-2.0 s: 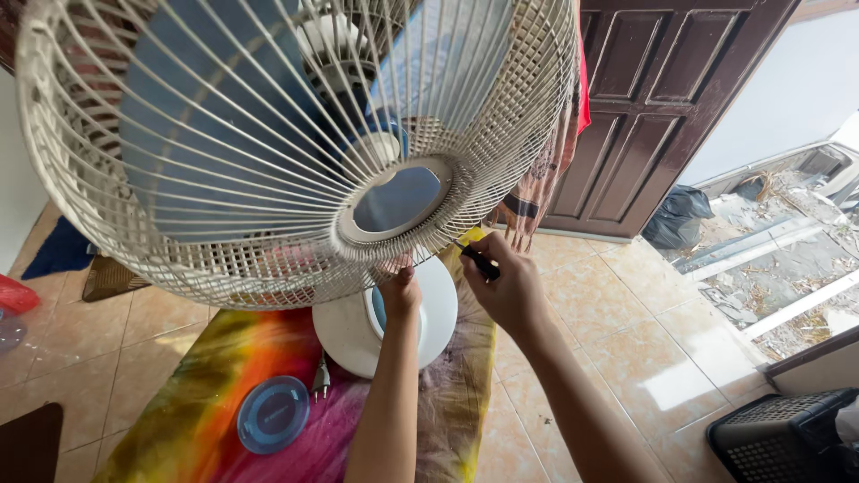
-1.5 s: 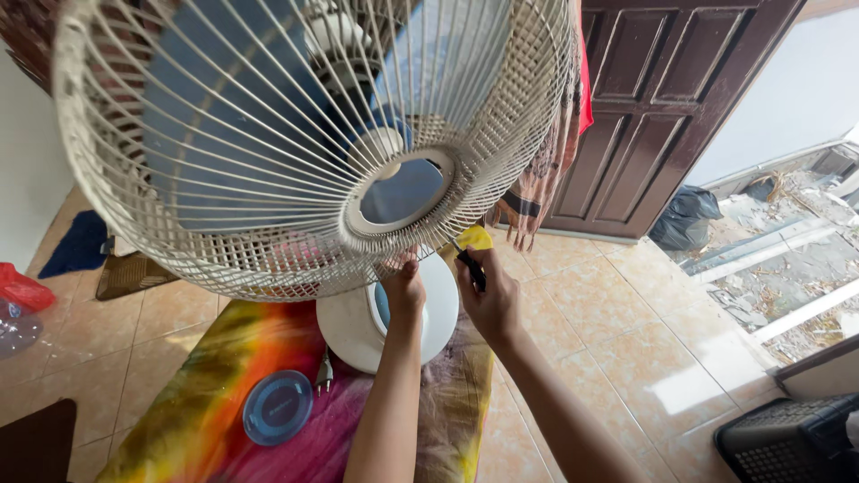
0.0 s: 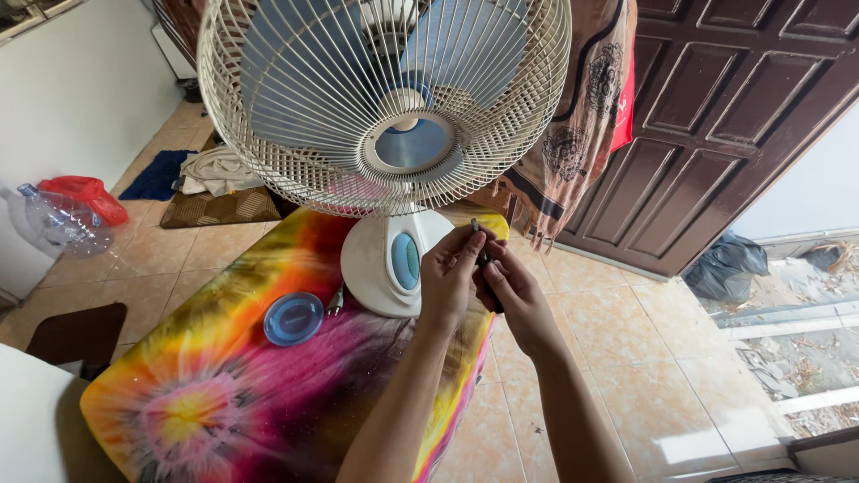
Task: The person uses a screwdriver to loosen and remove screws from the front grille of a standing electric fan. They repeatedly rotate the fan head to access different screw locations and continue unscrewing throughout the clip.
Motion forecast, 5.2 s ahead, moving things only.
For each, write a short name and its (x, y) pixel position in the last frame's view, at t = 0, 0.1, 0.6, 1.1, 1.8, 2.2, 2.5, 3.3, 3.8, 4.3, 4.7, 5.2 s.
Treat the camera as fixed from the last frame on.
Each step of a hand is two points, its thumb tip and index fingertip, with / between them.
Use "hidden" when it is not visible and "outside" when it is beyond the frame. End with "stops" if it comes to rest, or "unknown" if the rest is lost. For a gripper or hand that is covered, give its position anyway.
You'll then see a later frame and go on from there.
black-handled screwdriver: (486, 268) (479, 256) (504, 238) (496, 206) (493, 195) (498, 199) (498, 202) (500, 205) (524, 218) (521, 189) (525, 187) (530, 182)
left hand: (479, 237)/(490, 234) (473, 231)/(484, 228) (466, 230)/(448, 204) (467, 211)/(459, 174) (475, 212)/(462, 183) (471, 218)/(454, 185) (473, 216)/(457, 183) (473, 217)/(450, 181) (469, 206)/(461, 174) (486, 198)/(498, 163) (496, 199)/(505, 170) (504, 200)/(502, 168)
right hand: (491, 267)/(479, 242) (484, 265)/(479, 239) (501, 245)/(507, 239) (492, 210)/(500, 197) (492, 200)/(495, 184) (496, 205)/(498, 186) (496, 207)/(498, 188) (494, 200)/(497, 197) (519, 220)/(524, 220) (515, 194)/(522, 186) (519, 187)/(522, 182) (525, 182)/(528, 181)

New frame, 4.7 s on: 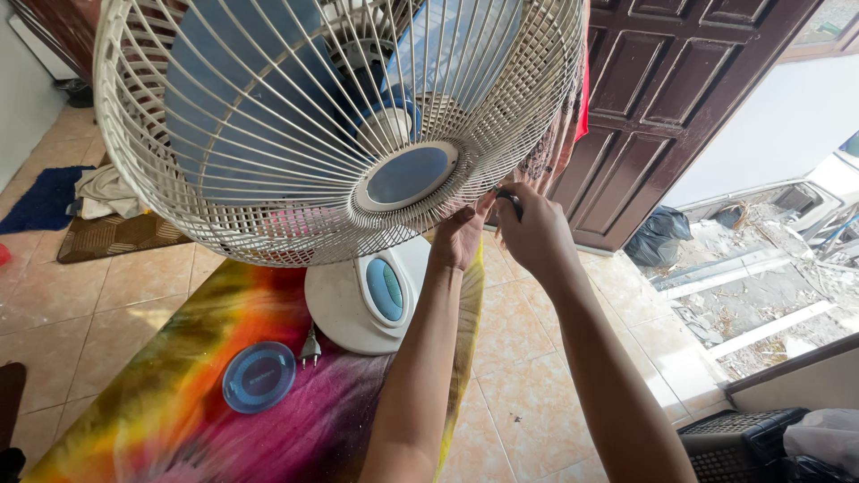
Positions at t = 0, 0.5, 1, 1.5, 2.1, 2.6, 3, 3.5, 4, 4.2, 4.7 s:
black-handled screwdriver: (509, 199) (513, 192) (508, 205) (501, 217) (506, 206) (516, 206) (517, 221) (565, 223) (564, 192) (553, 192) (536, 195)
left hand: (475, 213)/(478, 176) (483, 212)/(474, 173) (477, 211)/(470, 175) (449, 227)/(450, 181) (463, 227)/(449, 185) (464, 229)/(452, 188) (457, 234)/(456, 192) (560, 338)/(562, 257) (555, 325)/(529, 271) (539, 313)/(507, 246) (462, 234)/(443, 204)
right hand: (503, 200)/(503, 192) (508, 194)/(508, 189) (501, 209)/(499, 190) (495, 220)/(495, 205) (501, 209)/(501, 202) (511, 214)/(510, 201) (512, 229)/(513, 218) (561, 230)/(561, 218) (561, 192)/(561, 178) (549, 194)/(550, 182) (532, 196)/(535, 189)

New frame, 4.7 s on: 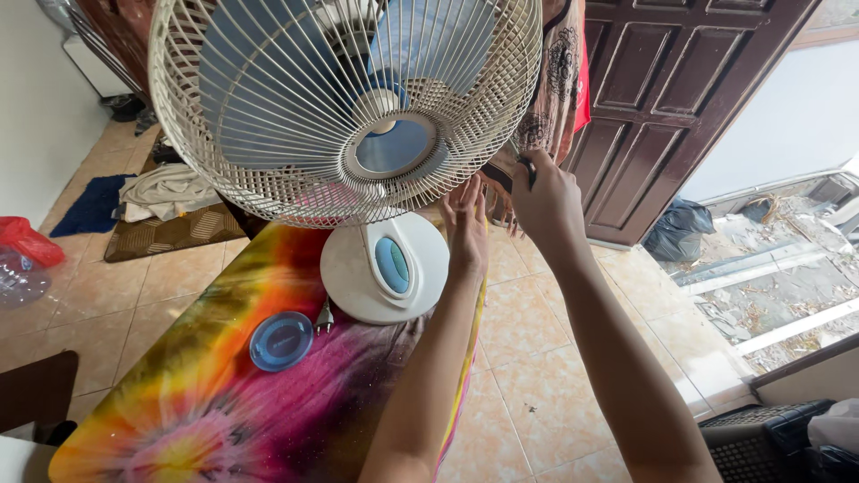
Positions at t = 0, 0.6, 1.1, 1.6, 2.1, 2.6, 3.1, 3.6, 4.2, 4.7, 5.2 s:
black-handled screwdriver: (525, 164) (522, 165) (509, 154) (515, 168) (520, 184) (436, 226) (365, 254) (358, 238) (369, 232) (359, 235) (358, 243)
left hand: (462, 204)/(449, 182) (426, 178)/(451, 145) (444, 156)/(466, 132) (440, 154)/(462, 128) (415, 168)/(431, 143) (285, 241)/(315, 201) (173, 210)/(180, 202) (249, 197)/(265, 168) (318, 206)/(283, 183) (271, 200)/(281, 177) (261, 207)/(282, 176)
right hand: (520, 164)/(525, 159) (517, 163)/(522, 159) (504, 158)/(516, 164) (511, 167)/(514, 155) (517, 187)/(518, 176) (432, 229)/(426, 224) (372, 251)/(360, 254) (362, 237)/(358, 246) (368, 226)/(367, 254) (356, 228)/(357, 239) (360, 244)/(356, 258)

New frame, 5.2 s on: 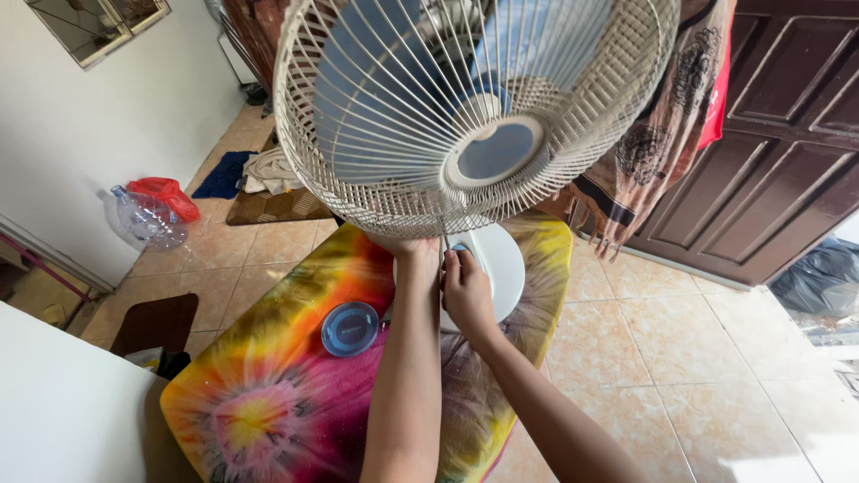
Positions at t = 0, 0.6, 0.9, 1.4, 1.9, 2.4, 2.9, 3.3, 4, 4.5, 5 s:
white electric fan with blue blades: (470, 131) (480, 130) (472, 117) (502, 153) (502, 153) (502, 153) (497, 134) (484, 143) (470, 130) (468, 122) (468, 120)
black-handled screwdriver: (448, 256) (454, 257) (463, 270) (543, 313) (538, 325) (447, 346) (427, 346) (411, 346) stops
left hand: (364, 207)/(387, 180) (363, 207)/(385, 173) (359, 209)/(388, 174) (488, 272)/(515, 260) (532, 287)/(551, 290) (435, 248)/(403, 227) (609, 50)/outside (553, 88)/outside (582, 161)/(537, 188) (555, 148)/(516, 195) (556, 142)/(517, 195)
right hand: (450, 256)/(444, 269) (460, 257)/(450, 273) (462, 261)/(455, 282) (560, 297)/(522, 304) (548, 322)/(533, 284) (443, 349)/(444, 329) (418, 349)/(411, 334) (479, 302)/(475, 288) (700, 66)/(652, 54) (699, 66)/(667, 96) (704, 55)/(666, 56)

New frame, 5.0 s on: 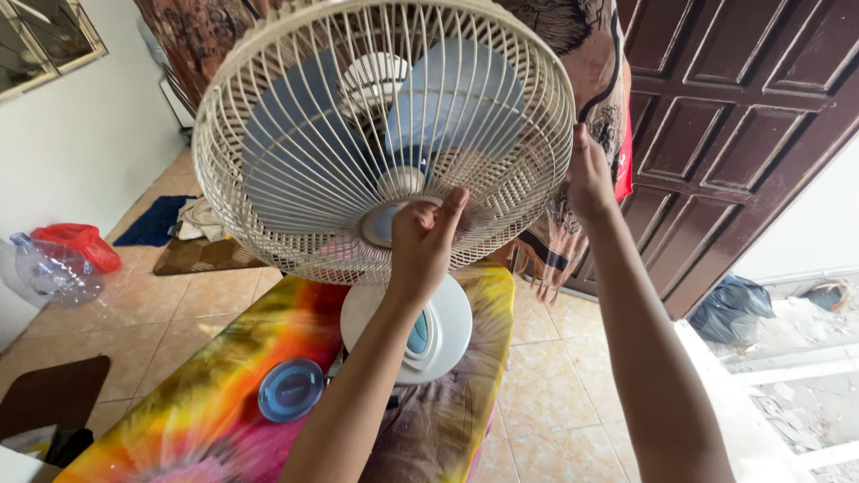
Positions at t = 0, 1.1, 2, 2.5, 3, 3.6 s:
white electric fan with blue blades: (388, 174) (377, 191) (431, 168) (395, 167) (410, 160) (385, 170)
left hand: (462, 197)/(433, 245) (371, 213)/(406, 226) (399, 165)/(427, 211) (439, 172)/(440, 203) (448, 177)/(448, 207) (426, 164)/(427, 220)
right hand: (585, 125)/(560, 124) (657, 20)/(603, 6) (529, 158)/(492, 155) (459, 196)/(428, 191) (553, 136)/(505, 123) (567, 83)/(541, 57)

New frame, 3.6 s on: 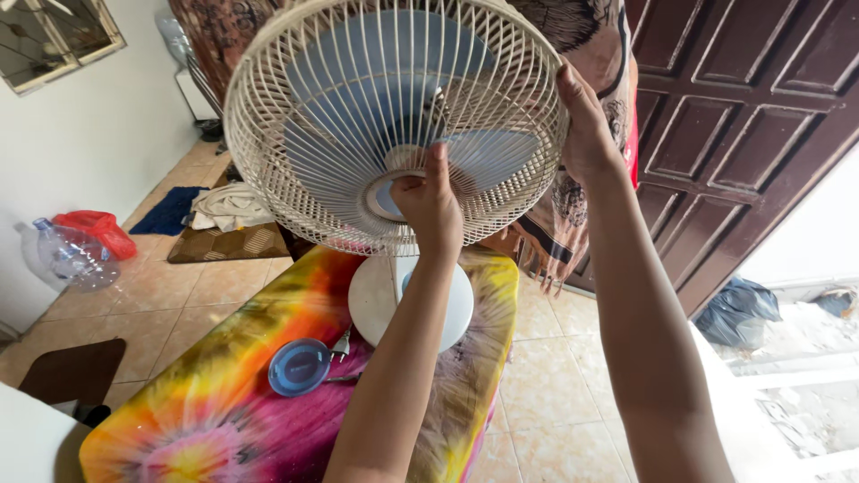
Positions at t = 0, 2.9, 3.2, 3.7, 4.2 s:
left hand: (438, 144)/(436, 198) (384, 135)/(411, 170) (398, 142)/(416, 177) (419, 157)/(430, 162) (415, 152)/(425, 160)

